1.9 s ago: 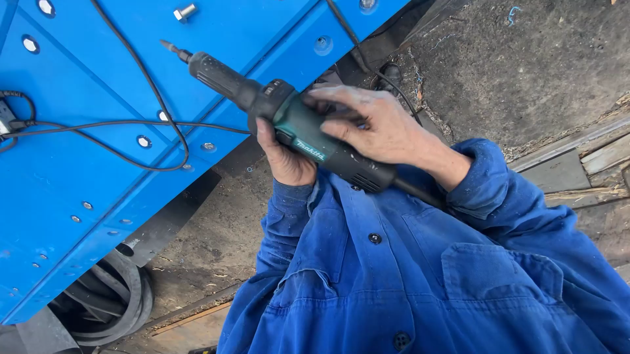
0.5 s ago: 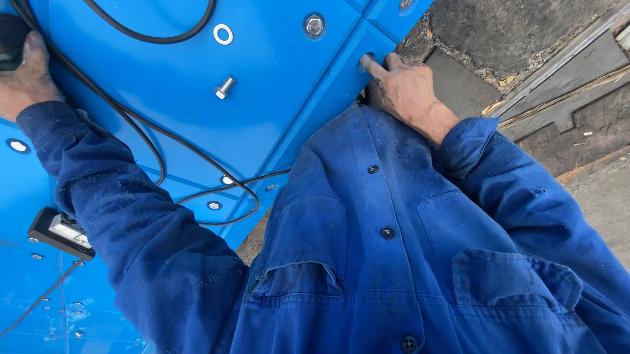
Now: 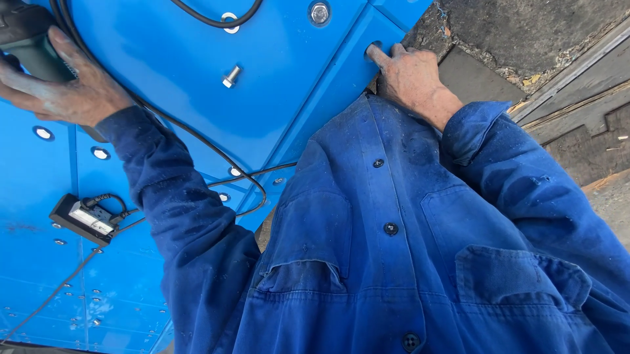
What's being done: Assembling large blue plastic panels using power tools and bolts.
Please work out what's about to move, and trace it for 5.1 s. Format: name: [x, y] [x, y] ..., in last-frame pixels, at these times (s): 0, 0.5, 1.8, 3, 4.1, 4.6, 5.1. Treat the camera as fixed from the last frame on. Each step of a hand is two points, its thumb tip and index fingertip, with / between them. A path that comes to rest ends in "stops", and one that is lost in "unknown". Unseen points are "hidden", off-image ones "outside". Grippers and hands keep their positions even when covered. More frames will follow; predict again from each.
green and black die grinder: [39, 49] [97, 130] stops
silver hex bolt: [231, 76] hidden hidden hidden [466, 89] [397, 129] [384, 113]
silver flat washer: [229, 23] [229, 23] hidden hidden [458, 117] [396, 156] [384, 131]
left hand: [62, 38]/[3, 53] [258, 76]/[244, 63] [233, 45]/[214, 36] [272, 58]/[255, 53] [438, 110]/[432, 94] [382, 148]/[388, 131] [372, 123]/[387, 119]
right hand: [387, 77]/[372, 50] [388, 77]/[373, 47] [447, 97]/[449, 76] [468, 85]/[464, 58] [478, 118]/[488, 96] [402, 154]/[408, 140] [388, 132]/[390, 124]

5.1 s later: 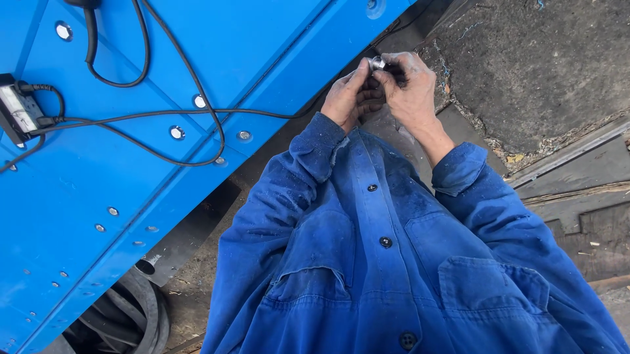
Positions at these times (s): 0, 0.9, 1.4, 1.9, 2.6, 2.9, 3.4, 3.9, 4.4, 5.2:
silver hex bolt: [377, 63] [369, 0] [364, 2] outside [369, 1] outside [366, 2] stops
left hand: [363, 62]/[379, 73] [296, 29]/[275, 6] [295, 30]/[275, 5] stops
right hand: [376, 75]/[380, 63] [370, 10]/outside [368, 11]/outside [373, 11]/outside [363, 8]/outside [362, 7]/outside [367, 13]/outside [369, 14]/outside [361, 7]/outside [373, 17]/[375, 8]

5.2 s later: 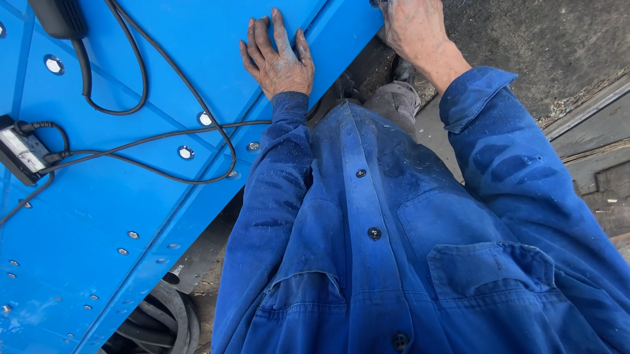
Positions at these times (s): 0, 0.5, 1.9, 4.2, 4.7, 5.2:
left hand: [300, 33]/[274, 10] [300, 32]/[275, 10] [301, 31]/[275, 8] [340, 25]/[309, 2] [418, 4]/outside outside

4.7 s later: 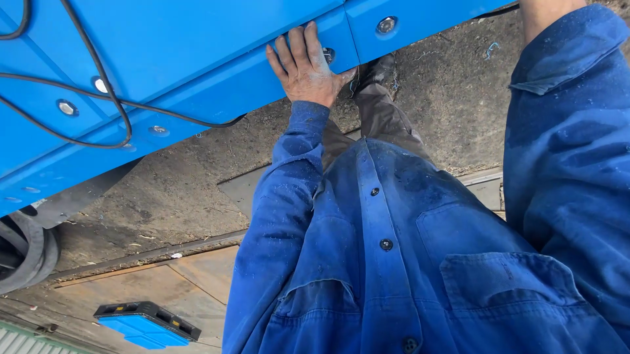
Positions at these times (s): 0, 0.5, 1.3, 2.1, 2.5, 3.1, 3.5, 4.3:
green and silver impact wrench with red trigger: hidden outside outside outside [373, 30] [391, 126] [357, 135] [365, 125]
left hand: [355, 68]/[309, 25] [356, 65]/[308, 30] [364, 71]/[320, 33] [369, 70]/[325, 33] [370, 68]/[324, 31] [331, 85]/[290, 46] [325, 83]/[290, 42] [312, 73]/[287, 40]

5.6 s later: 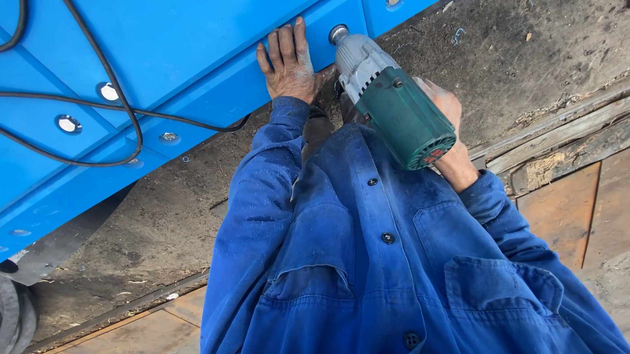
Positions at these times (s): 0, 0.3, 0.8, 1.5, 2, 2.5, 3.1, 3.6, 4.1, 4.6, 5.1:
green and silver impact wrench with red trigger: [388, 96] [381, 106] [382, 104] [383, 100] [386, 102] [387, 102] [382, 103] [466, 131] [469, 136] [503, 127] [470, 97]
left hand: [337, 68]/[301, 26] [337, 71]/[301, 27] [333, 68]/[302, 25] [335, 69]/[301, 25] [334, 68]/[305, 24] [339, 65]/[303, 24] [335, 66]/[300, 20] [359, 68]/[350, 34] [382, 44]/outside [378, 41]/outside [442, 132]/[443, 70]
right hand: [405, 107]/[407, 92] [404, 103]/[407, 88] [405, 101]/[407, 86] [405, 99]/[407, 88] [404, 98]/[407, 86] [404, 99]/[408, 86] [412, 116]/[413, 94] [474, 163]/[477, 146] [464, 165]/[469, 150] [482, 155]/[484, 139] [456, 140]/[457, 134]

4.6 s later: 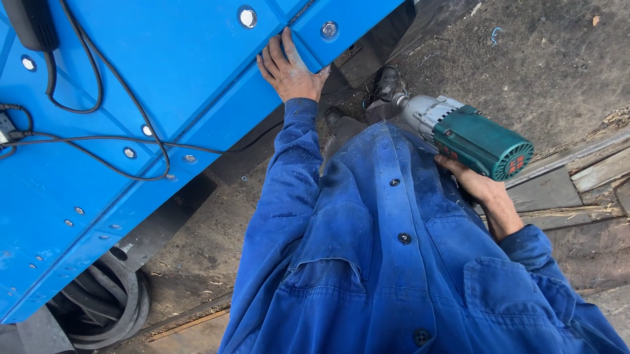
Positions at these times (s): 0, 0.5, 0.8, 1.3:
green and silver impact wrench with red trigger: [461, 130] [370, 105] [249, 80] outside
left hand: [329, 65]/[283, 29] [353, 139]/[317, 86] [256, 125]/[210, 96] outside/[6, 93]
right hand: [439, 160]/[445, 144] [371, 145]/[385, 140] [277, 118]/[284, 87] [295, 50]/[308, 31]

